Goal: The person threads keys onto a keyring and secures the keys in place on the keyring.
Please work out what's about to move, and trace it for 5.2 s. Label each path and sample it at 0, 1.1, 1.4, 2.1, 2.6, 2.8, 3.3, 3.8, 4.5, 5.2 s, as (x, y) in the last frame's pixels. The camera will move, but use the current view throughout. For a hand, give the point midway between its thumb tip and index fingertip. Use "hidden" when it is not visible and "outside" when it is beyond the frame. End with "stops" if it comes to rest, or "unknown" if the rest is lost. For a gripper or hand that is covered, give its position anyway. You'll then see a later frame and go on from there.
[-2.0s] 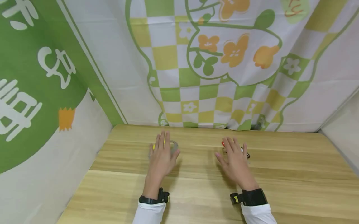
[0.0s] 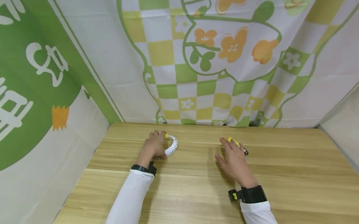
perforated metal keyring plate with yellow handle: (168, 145) (175, 142) (180, 142) (180, 141) (181, 141) stops
key with blue tag: (229, 148) (229, 148) (229, 148) (229, 148) (229, 148) (229, 148) (229, 148) hidden hidden (221, 151)
left hand: (161, 144) (170, 140) (176, 140) (173, 140) (177, 140) (177, 140) (178, 140) stops
right hand: (213, 147) (217, 144) (226, 143) (231, 146) (234, 150) (229, 149) (219, 145) (217, 145) (215, 147) (216, 147)

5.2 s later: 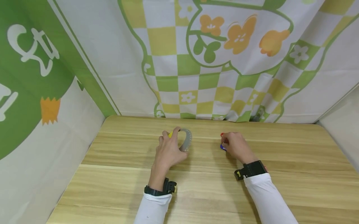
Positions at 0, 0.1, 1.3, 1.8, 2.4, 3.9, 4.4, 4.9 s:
perforated metal keyring plate with yellow handle: (182, 139) (182, 139) (184, 139) (186, 140) (189, 143) (195, 148) (197, 149) (198, 149)
key with blue tag: (223, 147) (223, 147) (222, 151) (215, 154) (214, 154) (209, 154) (210, 152) (209, 155)
left hand: (179, 139) (179, 139) (181, 139) (182, 140) (185, 142) (190, 147) (192, 149) (195, 147)
right hand: (216, 143) (217, 143) (216, 140) (209, 142) (209, 143) (205, 143) stops

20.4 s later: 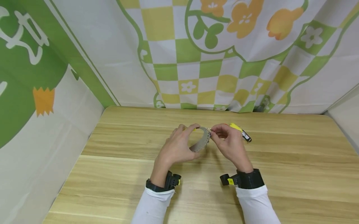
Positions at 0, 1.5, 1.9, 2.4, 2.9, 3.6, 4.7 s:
key with blue tag: (209, 139) (209, 144) (209, 143) (210, 145) (213, 146) stops

